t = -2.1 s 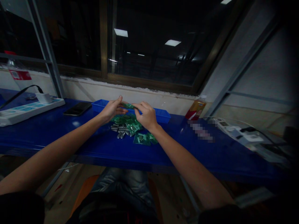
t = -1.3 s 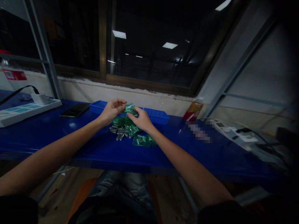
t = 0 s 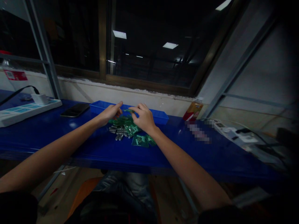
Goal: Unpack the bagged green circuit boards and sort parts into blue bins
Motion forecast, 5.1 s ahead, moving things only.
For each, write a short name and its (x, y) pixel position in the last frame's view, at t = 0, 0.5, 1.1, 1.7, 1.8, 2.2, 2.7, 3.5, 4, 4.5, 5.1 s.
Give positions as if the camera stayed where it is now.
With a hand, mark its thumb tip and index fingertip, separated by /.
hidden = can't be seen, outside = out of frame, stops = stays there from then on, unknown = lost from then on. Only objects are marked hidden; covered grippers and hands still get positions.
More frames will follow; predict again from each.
small green bagged circuit board: (126, 111) (126, 105) (126, 107) (115, 95) (121, 99) (133, 108) (112, 97) hidden hidden hidden hidden
small green bagged circuit board: hidden hidden hidden hidden hidden hidden hidden hidden hidden (118, 108) (125, 110)
left hand: (123, 101)/(123, 112) (124, 105)/(123, 107) (124, 101)/(125, 110) (112, 99)/(112, 96) (116, 102)/(117, 99) (129, 107)/(130, 111) (107, 98)/(109, 96) (109, 107)/(108, 109) (115, 110)/(114, 110) (119, 116)/(120, 106) (122, 100)/(124, 112)
right hand: (133, 112)/(128, 109) (130, 108)/(129, 110) (133, 110)/(128, 108) (133, 111)/(132, 111) (132, 108)/(130, 112) (133, 108)/(130, 107) (133, 112)/(132, 103) (129, 117)/(131, 111) (128, 119)/(129, 113) (126, 114)/(127, 114) (131, 110)/(128, 110)

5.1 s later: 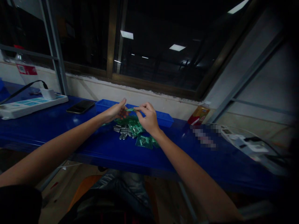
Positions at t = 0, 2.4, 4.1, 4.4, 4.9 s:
small green bagged circuit board: (131, 110) (135, 111) (119, 101) hidden hidden
left hand: (128, 99)/(129, 112) (135, 114)/(137, 111) (116, 101)/(114, 101) (107, 97)/(104, 101) (103, 122)/(103, 118)

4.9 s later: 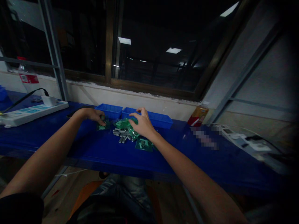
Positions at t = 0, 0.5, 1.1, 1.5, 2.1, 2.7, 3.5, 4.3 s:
small green bagged circuit board: (104, 122) (132, 115) (131, 112) (135, 115) (130, 112) (129, 114) (133, 111) (135, 111)
left hand: (103, 126)/(103, 122) (127, 119)/(129, 119) (128, 110)/(129, 115) (126, 116)/(131, 114) (129, 112)/(129, 115) (127, 107)/(130, 117) (131, 110)/(133, 117) (134, 114)/(135, 116)
right hand: (130, 120)/(129, 116) (134, 110)/(131, 117) (137, 116)/(133, 116) (139, 107)/(132, 115) (131, 118)/(128, 111) (133, 116)/(128, 115) (135, 113)/(133, 114) (138, 111)/(134, 113)

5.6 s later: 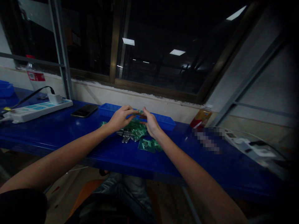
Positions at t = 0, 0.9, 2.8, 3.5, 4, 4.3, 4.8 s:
small green bagged circuit board: (104, 124) (104, 124) (104, 124) (105, 125) (134, 115) (134, 116) (133, 112)
right hand: (143, 109)/(138, 114) (141, 110)/(136, 115) (136, 118)/(135, 114) (133, 122)/(132, 120) (138, 108)/(131, 118) (136, 114)/(135, 117) (135, 118)/(131, 113)

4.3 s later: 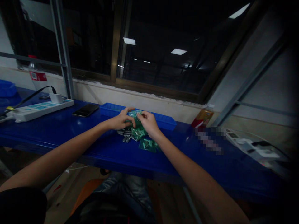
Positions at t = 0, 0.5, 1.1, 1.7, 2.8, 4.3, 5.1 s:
left hand: (130, 124)/(134, 126) (131, 110)/(131, 115) (135, 116)/(136, 118) (132, 115)/(134, 114) (132, 116)/(134, 116) (131, 114)/(130, 113) (135, 119)/(135, 117)
right hand: (137, 113)/(136, 116) (135, 118)/(132, 112) (138, 114)/(136, 113) (138, 112)/(135, 117) (140, 110)/(139, 111) (144, 121)/(139, 108) (138, 116)/(138, 111)

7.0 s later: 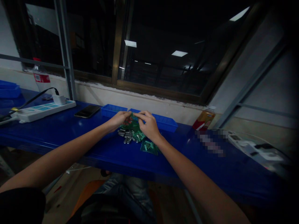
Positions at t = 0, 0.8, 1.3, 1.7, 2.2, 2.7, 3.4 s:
small green bagged circuit board: (133, 116) (134, 116) (134, 114) (139, 114) (130, 108) hidden hidden
left hand: (132, 110)/(133, 118) (132, 108)/(133, 118) (131, 113)/(134, 108) (137, 116)/(138, 116) (126, 107)/(125, 110) (125, 117)/(123, 115) (130, 104)/(128, 105)
right hand: (139, 118)/(132, 114) (140, 119)/(133, 112) (137, 115)/(135, 118) (141, 115)/(136, 116) (140, 117)/(135, 111) (138, 123)/(136, 120) (138, 116)/(136, 118)

